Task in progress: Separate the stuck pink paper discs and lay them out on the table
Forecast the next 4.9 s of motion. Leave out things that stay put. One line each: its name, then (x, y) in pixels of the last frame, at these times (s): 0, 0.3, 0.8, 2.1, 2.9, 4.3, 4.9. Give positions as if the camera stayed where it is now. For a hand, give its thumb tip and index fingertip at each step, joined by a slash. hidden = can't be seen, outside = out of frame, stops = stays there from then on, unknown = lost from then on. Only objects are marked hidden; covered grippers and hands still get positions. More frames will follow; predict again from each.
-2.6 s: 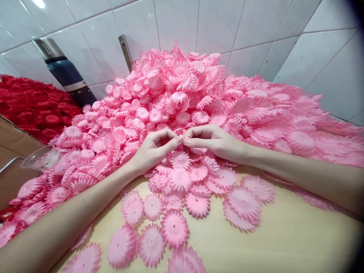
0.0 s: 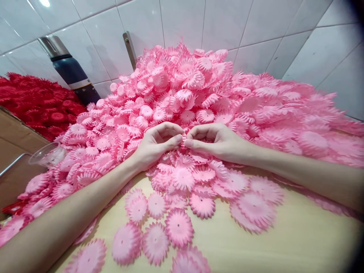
right hand: (185, 148)/(186, 148) (188, 142)/(187, 146) (189, 140)/(193, 147) (185, 145)/(188, 149) (187, 144)/(192, 151) (189, 146)/(198, 156) (191, 144)/(205, 154)

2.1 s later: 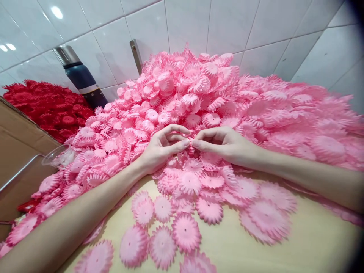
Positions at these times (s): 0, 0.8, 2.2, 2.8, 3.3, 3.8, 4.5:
stack of pink paper discs: (191, 142) (192, 146) (193, 144) (193, 144) (192, 143) (191, 140) (193, 135)
left hand: (190, 142)/(189, 134) (191, 147)/(188, 138) (194, 147)/(189, 140) (194, 146)/(188, 141) (195, 145)/(188, 141) (192, 139)/(190, 144) (196, 138)/(191, 144)
right hand: (192, 148)/(194, 152) (194, 147)/(199, 154) (196, 148)/(205, 159) (198, 147)/(212, 157) (198, 147)/(207, 157) (197, 144)/(203, 155) (199, 143)/(207, 152)

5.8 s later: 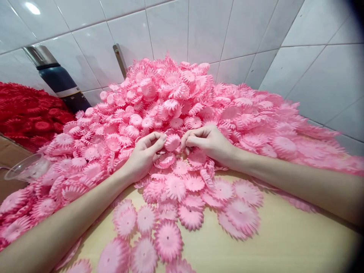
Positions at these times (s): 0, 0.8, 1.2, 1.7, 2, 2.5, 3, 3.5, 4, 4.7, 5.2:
stack of pink paper discs: (172, 142) (168, 140) (173, 143) (176, 143) (174, 146) (174, 145) (161, 136) (168, 140) (172, 143) (167, 139) (174, 143)
left hand: (170, 138)/(166, 143) (166, 136)/(164, 141) (172, 142)/(169, 141) (176, 149)/(176, 145) (173, 146)/(175, 145) (179, 153)/(176, 152) (164, 134)/(160, 140) (170, 139)/(167, 142) (175, 145)/(174, 148) (170, 141)/(168, 142) (175, 147)/(175, 144)
right hand: (184, 142)/(190, 153) (175, 148)/(179, 147) (176, 151)/(187, 141) (173, 144)/(185, 139) (174, 148)/(179, 139) (174, 149)/(183, 142) (178, 151)/(179, 141) (176, 160)/(177, 150) (174, 152)/(183, 145) (173, 148)/(178, 144) (173, 148)/(182, 149)

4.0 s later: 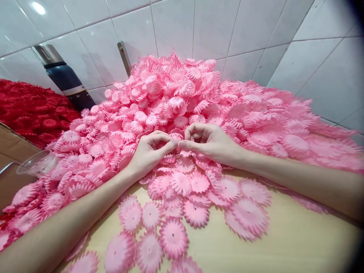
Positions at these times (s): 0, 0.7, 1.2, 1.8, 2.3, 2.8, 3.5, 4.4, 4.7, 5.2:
pink serrated paper disc: hidden hidden hidden (180, 143) (179, 164) stops
left hand: (180, 143)/(179, 146) (175, 139)/(172, 140) (180, 145)/(179, 142) (181, 148)/(183, 142) (177, 141)/(173, 134) (177, 141)/(175, 132) (178, 145)/(181, 137) (178, 146)/(179, 140) (178, 142)/(177, 142) (179, 144)/(177, 145)
right hand: (179, 149)/(188, 144) (178, 146)/(183, 143) (178, 146)/(187, 148) (178, 141)/(183, 147) (186, 147)/(200, 151) (179, 147)/(195, 152) (177, 149)/(183, 152) (179, 152)/(179, 153) stops

